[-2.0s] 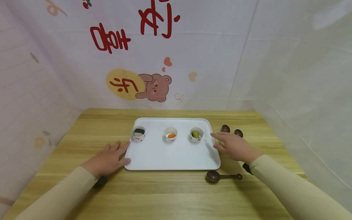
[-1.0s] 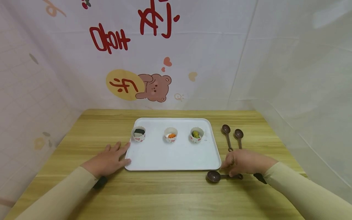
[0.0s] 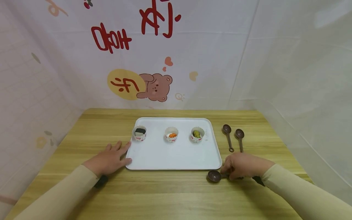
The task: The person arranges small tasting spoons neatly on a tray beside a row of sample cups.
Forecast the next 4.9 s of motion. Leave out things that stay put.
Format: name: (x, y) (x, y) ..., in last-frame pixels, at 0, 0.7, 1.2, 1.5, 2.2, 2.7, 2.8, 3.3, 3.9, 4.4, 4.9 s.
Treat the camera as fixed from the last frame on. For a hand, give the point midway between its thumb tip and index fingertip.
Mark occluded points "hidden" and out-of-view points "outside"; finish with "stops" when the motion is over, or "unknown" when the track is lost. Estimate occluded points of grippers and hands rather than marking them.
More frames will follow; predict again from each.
brown plastic spoon: (223, 176) (223, 176) (223, 175) (222, 173) (210, 158) (202, 149) (200, 147) (189, 142) (175, 137) (165, 136) (158, 135)
right hand: (226, 179) (227, 180) (226, 180) (224, 177) (214, 163) (204, 154) (202, 152) (191, 149) (177, 149) (166, 148) (158, 146)

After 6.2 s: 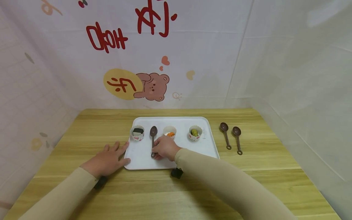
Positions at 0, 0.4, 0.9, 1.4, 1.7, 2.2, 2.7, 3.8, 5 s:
right hand: (152, 152) (152, 153) (152, 153) (153, 153) (153, 152) (153, 153) (153, 150) (166, 133) (182, 131)

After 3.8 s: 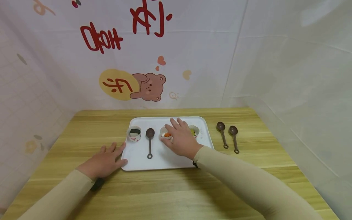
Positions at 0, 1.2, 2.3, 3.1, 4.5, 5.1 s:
right hand: (163, 133) (179, 131) (195, 126) (215, 126) (232, 143) (233, 147)

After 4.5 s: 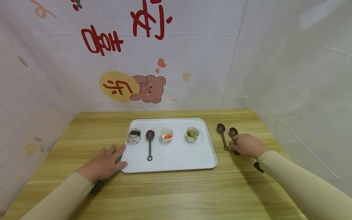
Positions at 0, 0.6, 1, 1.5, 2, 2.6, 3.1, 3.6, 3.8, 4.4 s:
brown plastic spoon: (235, 140) (235, 140) (235, 140) (235, 140) (234, 139) (234, 139) (234, 138) (232, 134) (232, 133) (227, 130)
right hand: (232, 145) (233, 149) (237, 151) (238, 152) (238, 152) (237, 151) (238, 150) (238, 146) (237, 145) (232, 143)

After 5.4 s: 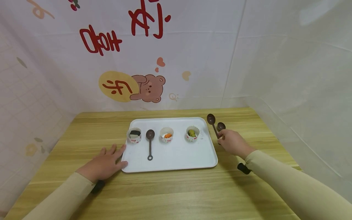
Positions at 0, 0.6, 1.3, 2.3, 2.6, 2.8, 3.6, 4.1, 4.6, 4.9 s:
brown plastic spoon: (215, 128) (206, 129) (194, 133) (184, 138) (182, 139) stops
right hand: (219, 141) (209, 143) (198, 148) (187, 153) (186, 154) (185, 155) (184, 156) stops

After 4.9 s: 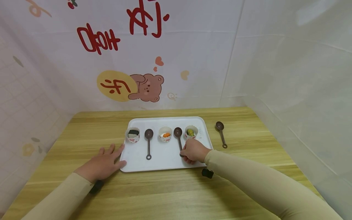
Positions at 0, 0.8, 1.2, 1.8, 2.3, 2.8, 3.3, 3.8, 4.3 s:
right hand: (182, 157) (183, 157) (183, 158) (186, 148) (189, 140) (189, 135) (190, 133) (193, 133) unknown

